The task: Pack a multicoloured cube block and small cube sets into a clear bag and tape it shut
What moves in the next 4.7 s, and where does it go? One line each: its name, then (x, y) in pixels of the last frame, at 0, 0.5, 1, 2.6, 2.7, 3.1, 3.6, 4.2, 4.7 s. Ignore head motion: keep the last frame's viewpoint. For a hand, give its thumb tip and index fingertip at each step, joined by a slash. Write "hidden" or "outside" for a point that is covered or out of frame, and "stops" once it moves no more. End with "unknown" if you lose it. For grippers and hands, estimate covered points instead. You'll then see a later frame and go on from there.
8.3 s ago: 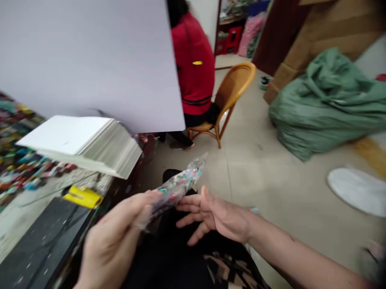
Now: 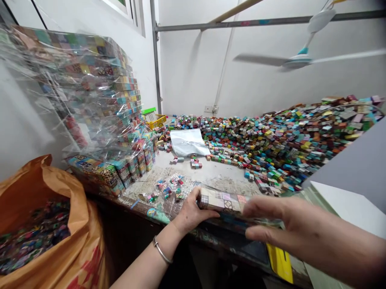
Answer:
multicoloured cube block: (232, 209) (246, 220) (238, 200) (228, 191) stops
clear plastic bag: (235, 212) (241, 228) (243, 210) (225, 208) stops
bunch of small wrapped cube sets: (167, 190) (167, 190) (167, 190) (167, 190) (167, 190) (150, 190) (149, 185) (145, 181) (132, 191)
left hand: (220, 215)/(209, 195) (217, 220)/(208, 202) (223, 203)/(217, 186) (157, 199)/(155, 190) (155, 199)/(154, 194) (147, 195)/(145, 199) (150, 180)/(149, 177) (146, 172)/(145, 173) (141, 186)/(137, 185)

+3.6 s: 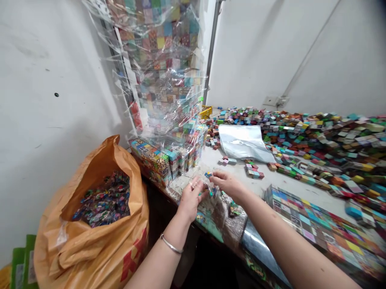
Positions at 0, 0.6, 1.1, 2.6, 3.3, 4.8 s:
bunch of small wrapped cube sets: (202, 186) (198, 180) (187, 191) (221, 229) (214, 229) (210, 226)
left hand: (204, 181)/(200, 175) (199, 170)/(196, 170) (196, 188)/(189, 183) (232, 230)/(220, 199) (222, 221)/(215, 209) (214, 212)/(213, 209)
right hand: (211, 178)/(208, 181) (216, 178)/(214, 168) (207, 179)/(203, 175) (232, 211)/(226, 207) (250, 184)/(243, 183) (236, 185)/(238, 187)

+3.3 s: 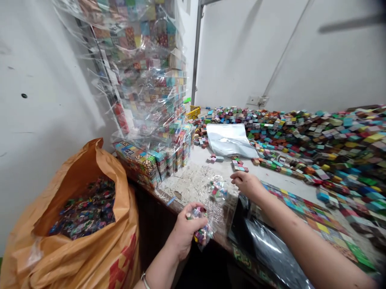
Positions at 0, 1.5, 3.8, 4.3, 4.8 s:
few small wrapped cube sets: hidden hidden hidden (75, 206) (89, 208)
left hand: (208, 218)/(202, 207) (201, 210)/(200, 207) unknown
right hand: (234, 180)/(229, 179) (223, 181)/(224, 184) (99, 209)/(100, 207) (80, 209)/(82, 202) (97, 204)/(99, 199)

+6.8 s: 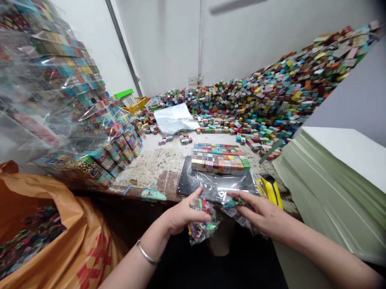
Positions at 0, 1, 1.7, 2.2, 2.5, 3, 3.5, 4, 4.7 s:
clear plastic bag: (218, 175) (221, 169) (223, 168) (220, 169) (220, 169) (219, 168) (220, 167) (220, 168) (221, 162)
bunch of small wrapped cube sets: (202, 221) (213, 198) (221, 177) (215, 178) (215, 176) (208, 171) (203, 170) (202, 173) (216, 167)
few small wrapped cube sets: (236, 209) hidden (243, 172) stops
left hand: (211, 220)/(202, 188) (206, 196)/(197, 173) (208, 177)/(199, 167) (213, 174)/(194, 167) (214, 176)/(190, 169) (203, 169)/(189, 172) (189, 165)/(205, 160) (198, 182)/(192, 175) (202, 177)/(203, 190)
right hand: (237, 207)/(228, 195) (217, 177)/(211, 165) (217, 191)/(218, 174) (232, 181)/(222, 173) (228, 184)/(226, 167) (208, 182)/(207, 167) (203, 181)/(203, 166) (205, 179)/(202, 167) (208, 168)/(203, 161)

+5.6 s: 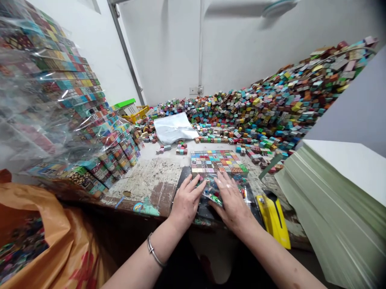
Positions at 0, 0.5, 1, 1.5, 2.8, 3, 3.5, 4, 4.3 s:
left hand: (199, 192)/(207, 182) (202, 196)/(209, 185) (205, 194)/(209, 189) (203, 194)/(207, 191) (198, 193)/(201, 191) (198, 193)/(202, 190) (197, 193)/(201, 190) (192, 187)/(195, 185) (197, 191)/(195, 172)
right hand: (212, 196)/(214, 179) (203, 187)/(203, 183) (221, 196)/(209, 183) (241, 221)/(232, 209) (218, 207)/(214, 196) (214, 193)/(213, 182) (208, 205)/(205, 197) (198, 184)/(197, 182) (212, 205)/(212, 189)

